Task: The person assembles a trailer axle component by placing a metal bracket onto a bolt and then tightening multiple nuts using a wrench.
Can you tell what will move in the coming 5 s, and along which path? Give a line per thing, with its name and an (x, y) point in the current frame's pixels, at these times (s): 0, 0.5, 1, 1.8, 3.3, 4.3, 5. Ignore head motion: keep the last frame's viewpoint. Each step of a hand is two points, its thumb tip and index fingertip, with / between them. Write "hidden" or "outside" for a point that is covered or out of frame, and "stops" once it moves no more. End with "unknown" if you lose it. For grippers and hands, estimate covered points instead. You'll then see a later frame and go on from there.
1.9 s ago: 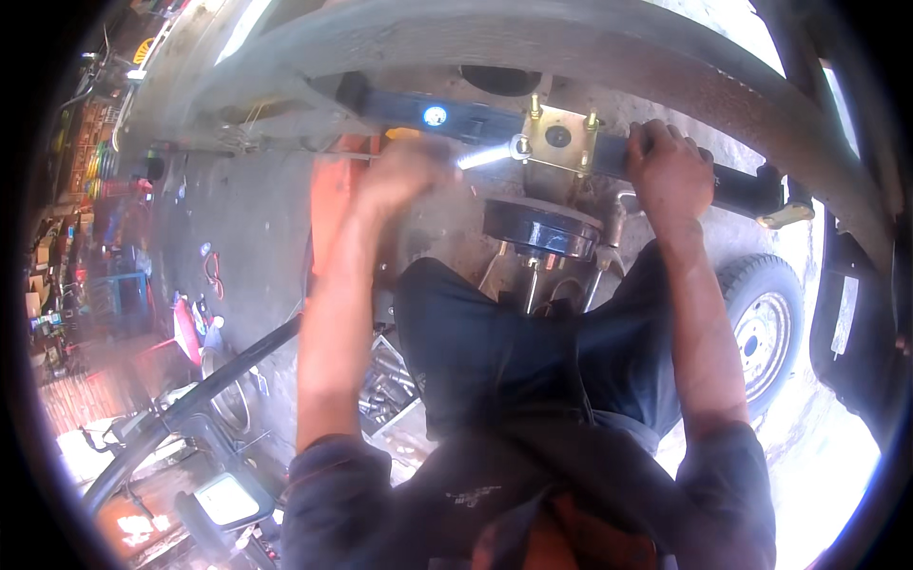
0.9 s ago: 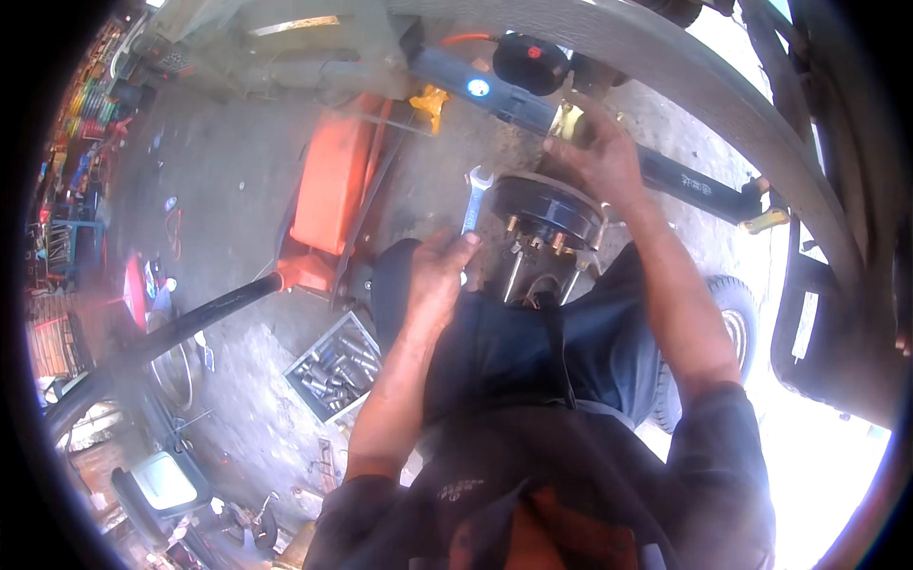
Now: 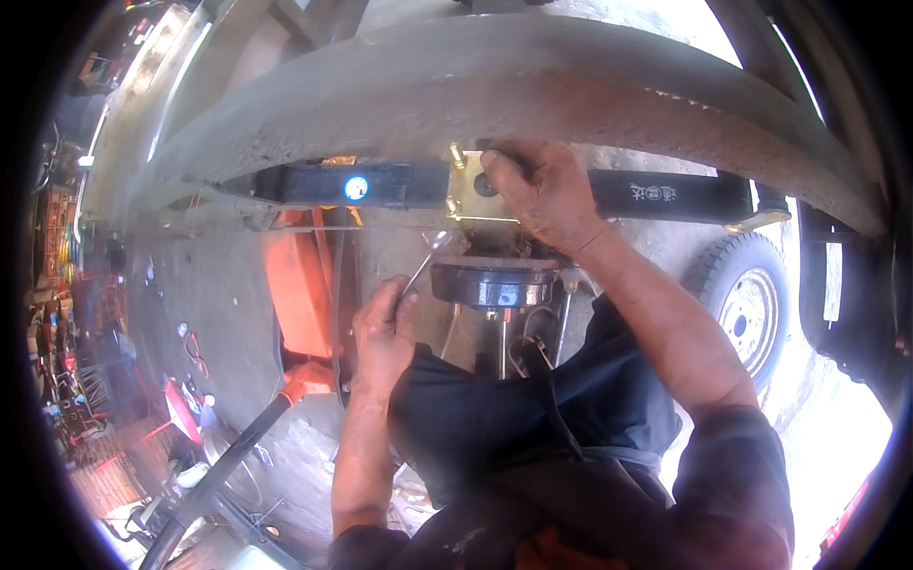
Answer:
silver open-end wrench: (412, 281) (420, 278) (421, 306) (451, 281) (473, 261) (423, 152) (453, 273)
brass-coloured hex nut: (452, 211) (452, 211) (452, 211) hidden (462, 200) (478, 189) (462, 203)
left hand: (411, 291)/(407, 280) (421, 292)/(424, 285) (415, 308)/(424, 306) (449, 287)/(463, 284) (481, 250)/(493, 258) (399, 148)/(410, 132) (474, 287)/(471, 291)
right hand: (489, 159)/(488, 150) (494, 164)/(494, 156) (472, 204)/(470, 179) (453, 203)/(463, 166) (564, 140)/(579, 129) (570, 148)/(587, 147) (563, 146)/(582, 143)

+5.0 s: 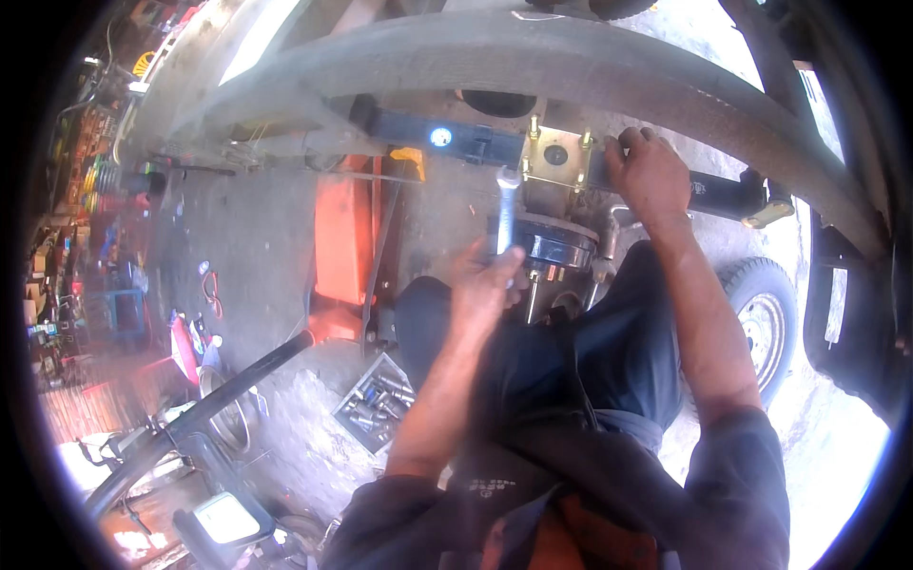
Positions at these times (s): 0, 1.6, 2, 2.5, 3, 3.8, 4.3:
silver open-end wrench: (505, 229) (524, 225) (457, 151) (509, 218) (546, 217) (471, 190) (507, 239)
left hand: (522, 243)/(517, 249) (541, 248)/(533, 249) (462, 105)/(434, 111) (509, 223)/(517, 226) (570, 226)/(565, 214) (482, 190)/(463, 178) (507, 237)/(509, 239)
right hand: (613, 139)/(628, 141) (613, 142)/(629, 146) (607, 142)/(620, 144) (594, 182)/(610, 141) (576, 196)/(599, 143) stops

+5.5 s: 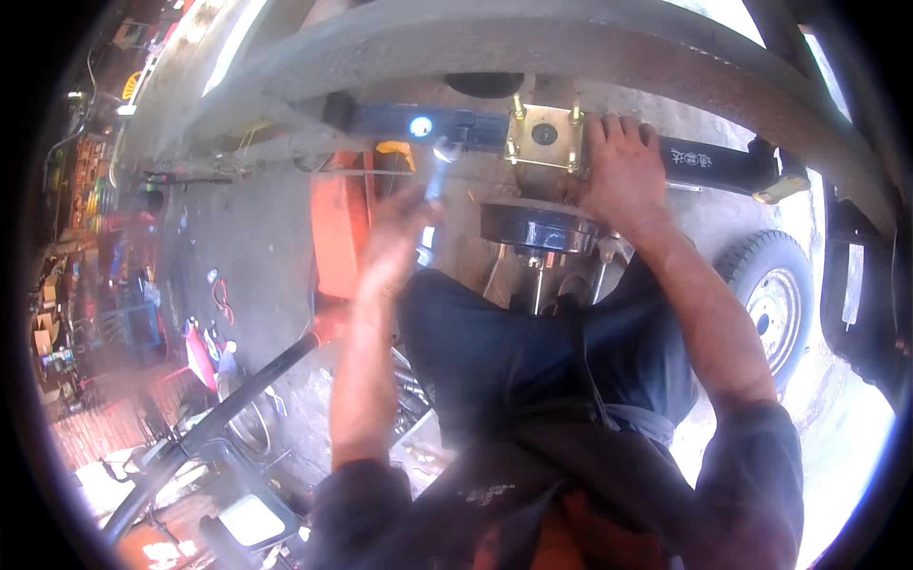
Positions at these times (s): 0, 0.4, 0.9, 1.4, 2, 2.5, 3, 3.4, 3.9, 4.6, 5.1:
silver open-end wrench: (432, 201) (539, 209) (458, 186) (502, 220) (528, 207) (455, 216) (549, 194) (446, 157) (504, 217) (469, 196) (493, 226)
left hand: (443, 200)/(440, 193) (551, 198)/(556, 199) (469, 184)/(463, 180) (501, 209)/(514, 210) (536, 189)/(539, 194) (466, 207)/(461, 201) (561, 179)/(557, 172) (465, 164)/(451, 162) (504, 208)/(506, 199) (491, 189)/(470, 174) (494, 206)/(504, 208)

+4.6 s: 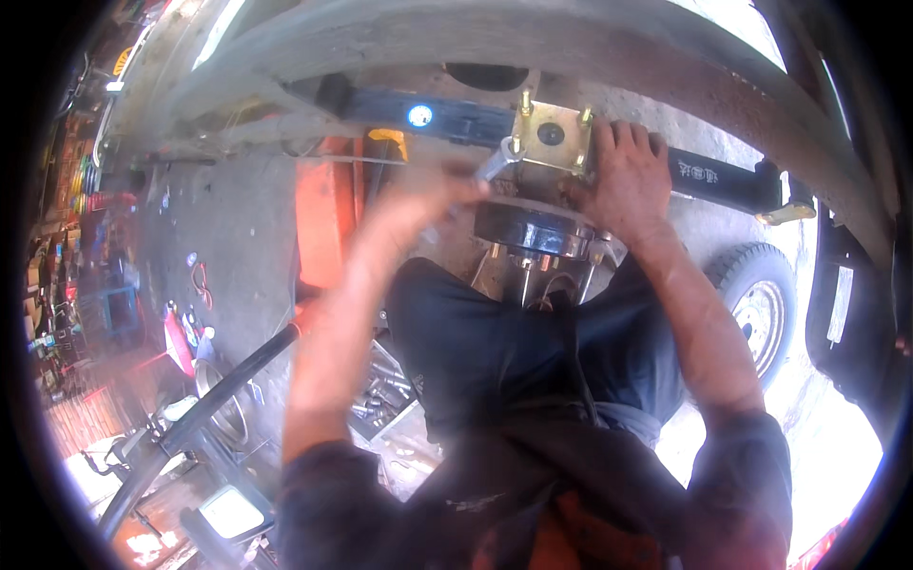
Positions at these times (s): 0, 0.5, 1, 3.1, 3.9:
silver open-end wrench: (471, 190) (495, 223) (562, 189) (520, 219) (436, 153)
left hand: (496, 185)/(472, 167) (498, 202)/(507, 205) (559, 170)/(571, 166) (528, 199)/(534, 197) (468, 155)/(458, 157)

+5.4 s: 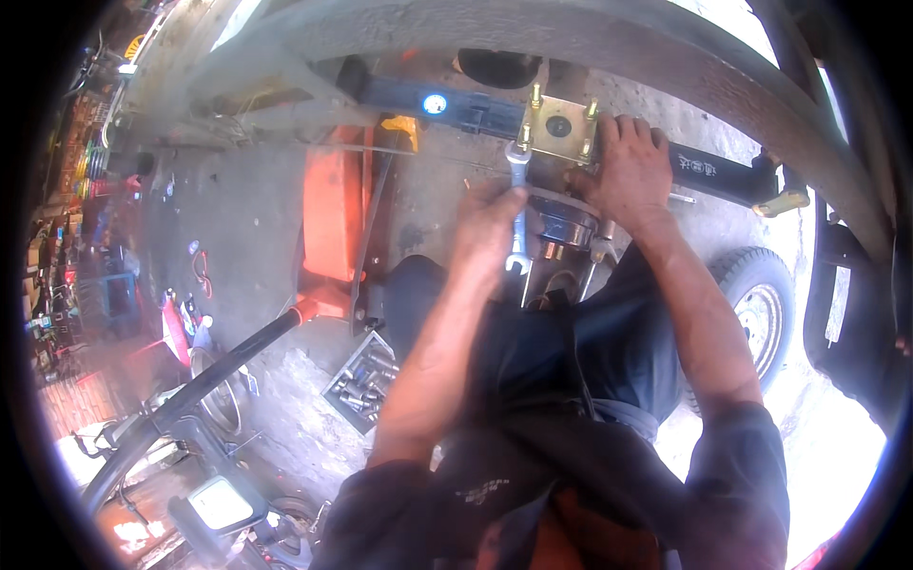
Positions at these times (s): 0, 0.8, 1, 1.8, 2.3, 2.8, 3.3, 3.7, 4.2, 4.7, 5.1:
silver open-end wrench: (518, 209) (461, 129) (435, 180) (505, 195) (482, 208) (562, 184) (459, 146) (519, 204) (559, 193) (457, 129) (510, 209)
left hand: (526, 183)/(530, 184) (484, 141)/(469, 139) (458, 160)/(459, 167) (521, 162)/(521, 167) (489, 191)/(489, 191) (561, 164)/(566, 162) (480, 152)/(474, 149) (526, 184)/(530, 185) (563, 168)/(572, 167) (477, 138)/(463, 132) (516, 191)/(516, 188)

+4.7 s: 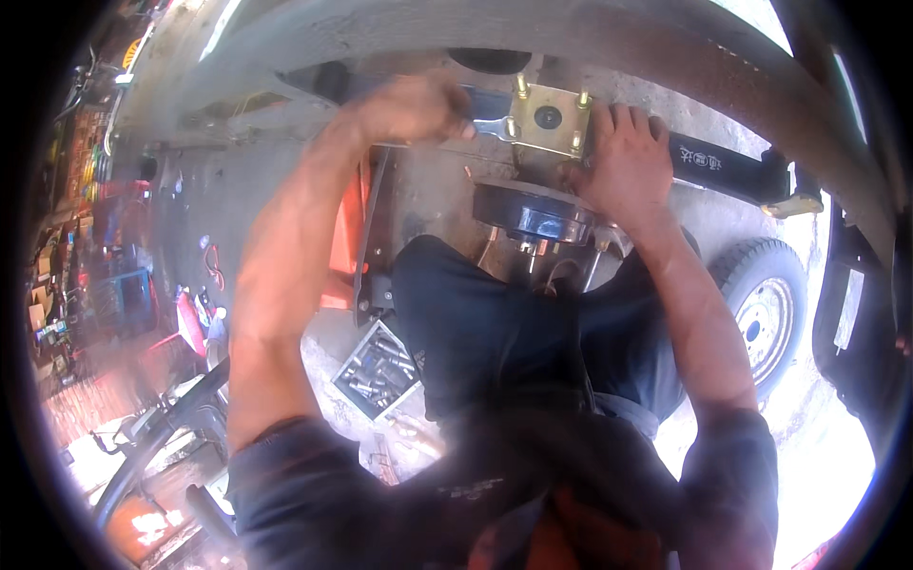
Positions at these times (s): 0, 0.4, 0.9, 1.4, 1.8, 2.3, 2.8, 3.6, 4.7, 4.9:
silver open-end wrench: (451, 124) (505, 205) (540, 191) (417, 150) (539, 191) (482, 182) (497, 197) (458, 146) (488, 120) (491, 119)
left hand: (470, 132)/(458, 126) (510, 187)/(512, 182) (543, 164)/(551, 169) (444, 150)/(445, 148) (540, 166)/(546, 167) (508, 156)/(506, 157) (505, 177)/(509, 177) (490, 146)/(486, 145) (508, 104)/(492, 93) (514, 103)/(488, 89)
right hand: (575, 163)/(599, 102) (575, 163)/(603, 99) (581, 163)/(604, 94) (576, 161)/(601, 96) (578, 160)/(602, 94) (581, 161)/(605, 94) (578, 161)/(603, 96) (577, 160)/(602, 95) (607, 170)/(609, 120) (604, 168)/(608, 120)

